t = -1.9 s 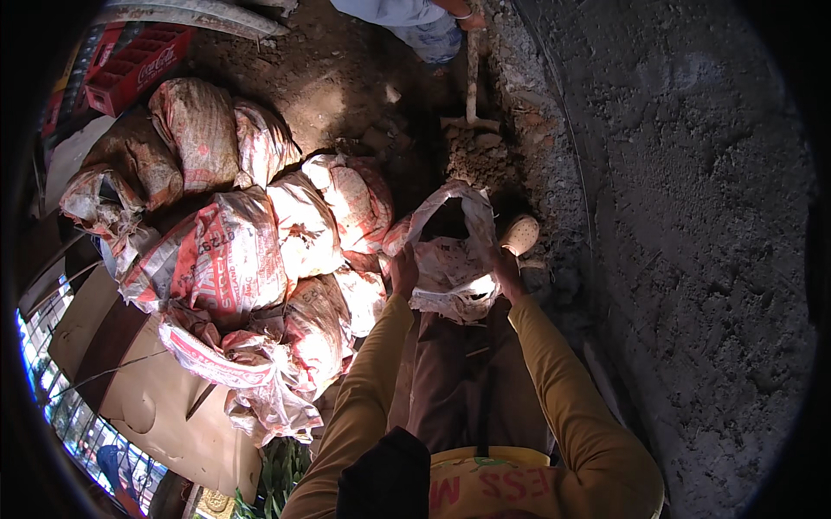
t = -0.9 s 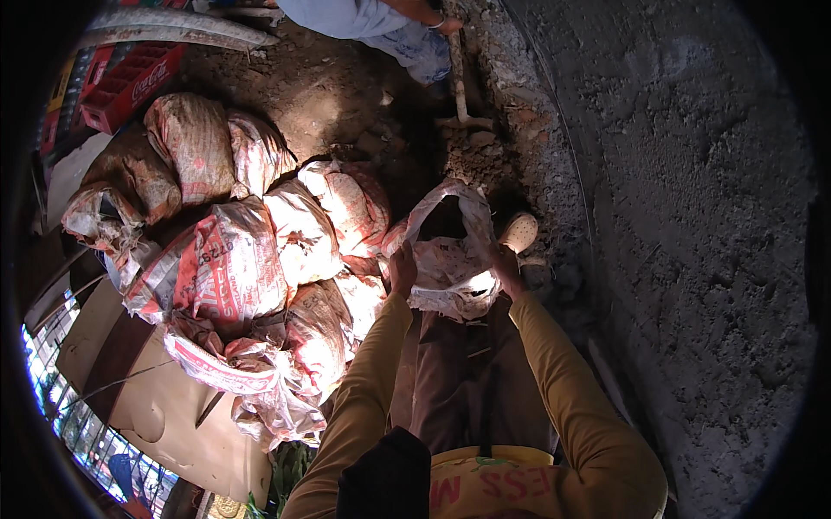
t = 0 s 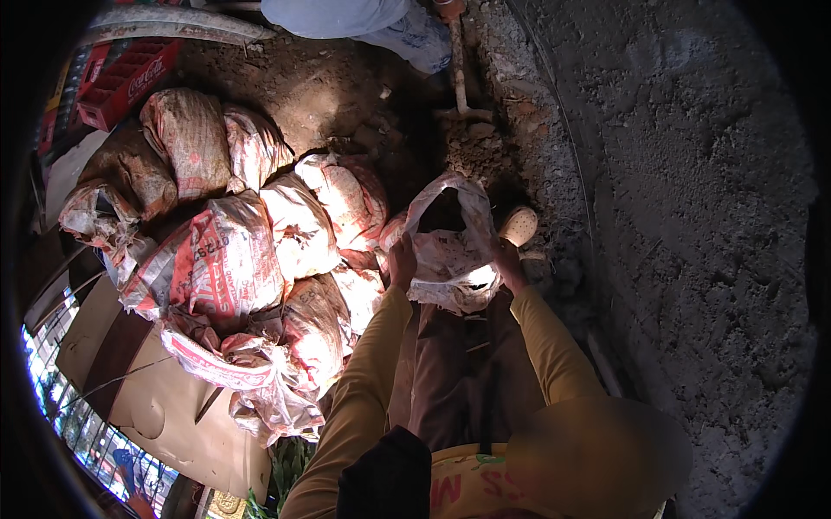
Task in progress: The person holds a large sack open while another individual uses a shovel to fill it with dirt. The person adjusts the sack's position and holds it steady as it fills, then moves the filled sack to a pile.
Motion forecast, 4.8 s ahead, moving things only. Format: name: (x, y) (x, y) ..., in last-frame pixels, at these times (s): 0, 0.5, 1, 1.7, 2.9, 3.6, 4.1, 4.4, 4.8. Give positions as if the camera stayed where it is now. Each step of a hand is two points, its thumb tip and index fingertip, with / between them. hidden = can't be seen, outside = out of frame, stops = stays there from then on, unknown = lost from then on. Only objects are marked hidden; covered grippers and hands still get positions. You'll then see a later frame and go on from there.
white and red woven sack: (448, 244) (450, 242) (451, 241) (451, 240) (454, 243) (433, 244) (442, 238) (421, 235) (416, 267)
left hand: (407, 232)/(411, 244) (407, 231)/(412, 243) (408, 230)/(413, 241) (409, 230)/(413, 240) (410, 228)/(419, 235) (404, 231)/(411, 239) (372, 244)/(379, 246) (353, 248)/(371, 239) (351, 268)/(369, 263)
right hand: (494, 237)/(489, 239) (494, 236)/(491, 239) (494, 236)/(490, 238) (496, 235)/(492, 239) (514, 250)/(502, 246) (472, 249)/(472, 248) (493, 245)/(490, 241) (476, 242)/(464, 238) (472, 296)/(462, 291)

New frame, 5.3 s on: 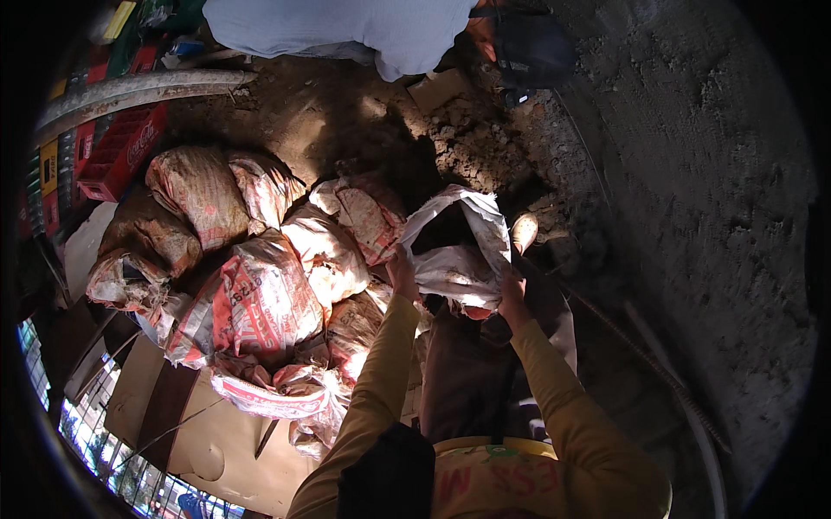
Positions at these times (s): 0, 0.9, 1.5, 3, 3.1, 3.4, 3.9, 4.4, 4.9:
white and red woven sack: (454, 252) (456, 242) (472, 236) (464, 252) (461, 254) (468, 242) (458, 256) (462, 253) (458, 259)
left hand: (396, 245)/(409, 251) (406, 240)/(414, 240) (424, 232)/(435, 244) (443, 271)/(439, 276) (444, 274)/(440, 278) (446, 250)/(435, 238) (432, 238)/(436, 238) (426, 248)/(435, 250) (432, 278)/(440, 277)
right hand: (501, 262)/(494, 259) (506, 251)/(504, 249) (516, 250)/(514, 246) (488, 273)/(482, 274) (487, 276)/(482, 274) (507, 256)/(510, 242) (518, 253)/(511, 246) (526, 250)/(509, 244) (518, 266)/(512, 265)

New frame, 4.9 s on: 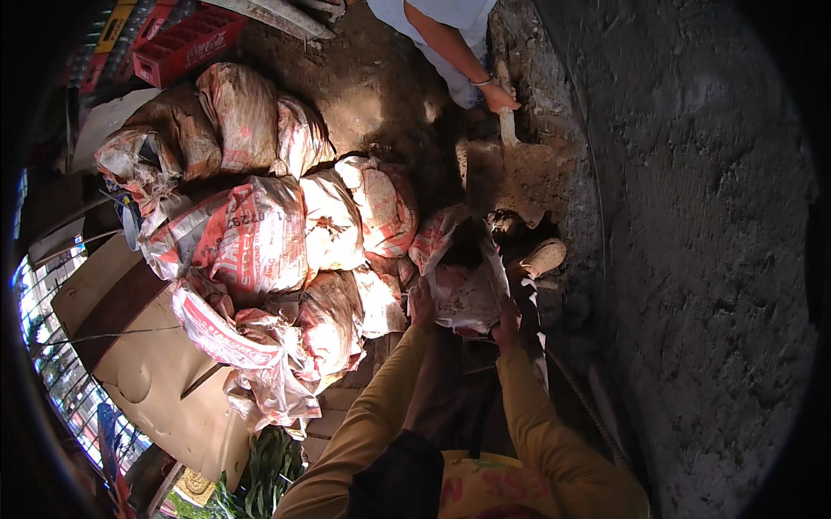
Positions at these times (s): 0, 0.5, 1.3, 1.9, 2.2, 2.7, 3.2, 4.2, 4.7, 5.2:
white and red woven sack: (461, 270) (475, 258) (477, 254) (442, 286) (458, 271) (474, 267) (490, 265) (476, 247) (465, 244) (470, 230)
left hand: (431, 276)/(437, 280) (427, 263)/(441, 267) (438, 249)/(449, 259) (397, 306)/(407, 308) (418, 273)/(406, 261) (455, 215)/(455, 207) (447, 201)/(452, 206) (431, 231)/(433, 234) (415, 224)/(419, 234) (426, 213)/(421, 212)
right hand: (513, 298)/(506, 296) (519, 280)/(516, 269) (525, 264)/(519, 259) (485, 318)/(480, 315) (497, 297)/(493, 300) (503, 294)/(500, 299) (543, 292)/(540, 289) (491, 231)/(498, 211) (523, 216)/(521, 216) (516, 248)/(509, 244)

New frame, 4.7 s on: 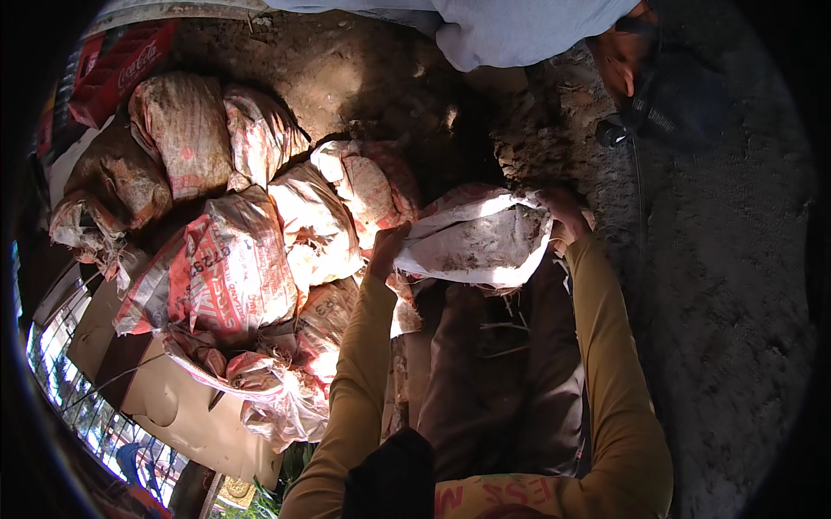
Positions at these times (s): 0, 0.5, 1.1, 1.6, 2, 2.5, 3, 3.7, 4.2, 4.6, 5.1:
white and red woven sack: (473, 237) (477, 222) (468, 283) (484, 299) (479, 265) (482, 262) (502, 245) (490, 261) (489, 269) (490, 264) (500, 250)
left hand: (409, 223)/(416, 232) (420, 213)/(414, 208) (405, 280)/(412, 275) (423, 292)/(424, 289) (437, 246)/(424, 244) (442, 246)/(437, 242) (445, 224)/(445, 221) (444, 222)/(457, 229) (439, 229)/(449, 233) (443, 229)/(453, 239) (476, 262)/(444, 246)
right hand: (540, 194)/(537, 193) (535, 235)/(526, 228) (512, 331)/(518, 317) (528, 332)/(523, 322) (533, 281)/(534, 275) (523, 288)/(518, 284) (553, 268)/(545, 260) (558, 282)/(571, 264) (547, 292)/(557, 266) (537, 292)/(558, 264) (532, 269)/(542, 240)

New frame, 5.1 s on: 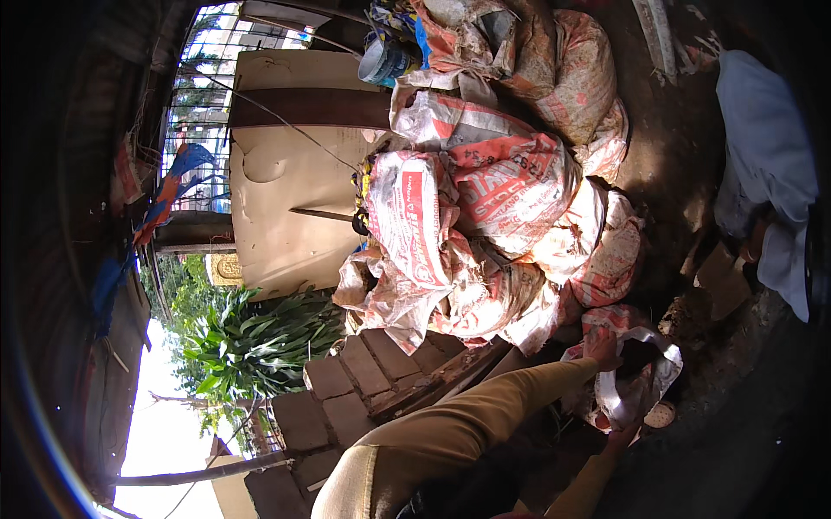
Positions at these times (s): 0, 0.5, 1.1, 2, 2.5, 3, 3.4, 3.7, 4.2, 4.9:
white and red woven sack: (628, 370) (621, 365) (619, 365) (615, 364) (618, 370) (617, 372) (616, 357) (607, 358) (609, 365) (603, 358)
left hand: (614, 361)/(607, 332) (614, 328)/(609, 332) (609, 326)/(599, 328) (601, 316)/(586, 322) (609, 332)/(595, 332) (610, 346)/(601, 340) (624, 323)/(614, 321) (633, 328)/(620, 333) (631, 331)/(621, 340) (624, 334)/(613, 342)
right hand: (629, 399)/(648, 390) (628, 406)/(636, 398) (631, 397)/(636, 391) (627, 398)/(634, 393) (632, 407)/(634, 399) (618, 412)/(615, 406) (636, 395)/(640, 387) (618, 397)/(623, 401) (623, 398)/(630, 403) (632, 409)/(636, 406)

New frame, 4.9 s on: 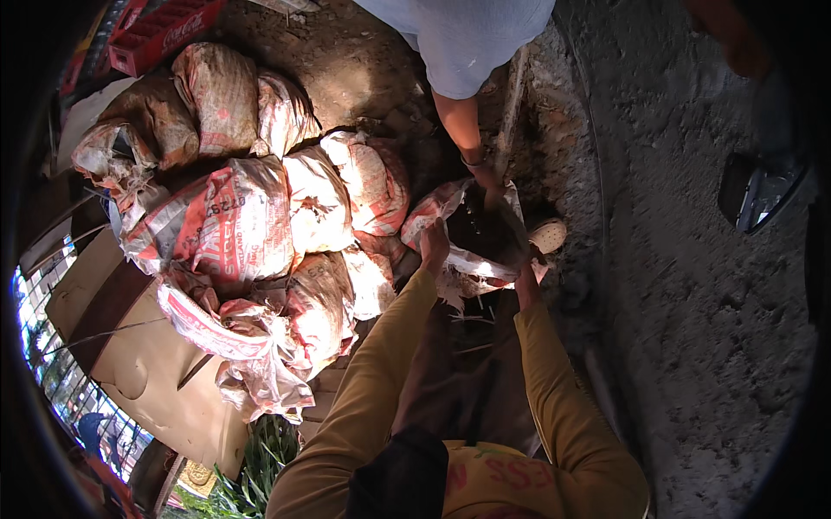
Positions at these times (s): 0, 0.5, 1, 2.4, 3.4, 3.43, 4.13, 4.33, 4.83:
white and red woven sack: (467, 241) (482, 235) (475, 241) (464, 245) (486, 243) (486, 243) (472, 242) (474, 241) (487, 240)
left hand: (459, 210)/(461, 223) (451, 206)/(453, 218) (425, 240)/(425, 248) (429, 244)/(428, 248) (445, 240)/(440, 248) (449, 241)/(443, 251) (433, 243)/(432, 251) (436, 239)/(432, 246) (458, 212)/(467, 227)
right hand: (542, 252)/(544, 245) (542, 246)/(537, 239) (499, 275)/(503, 273) (502, 269)/(501, 277) (515, 271)/(514, 275) (518, 272)/(517, 276) (501, 276)/(499, 282) (512, 274)/(510, 269) (542, 249)/(552, 242)

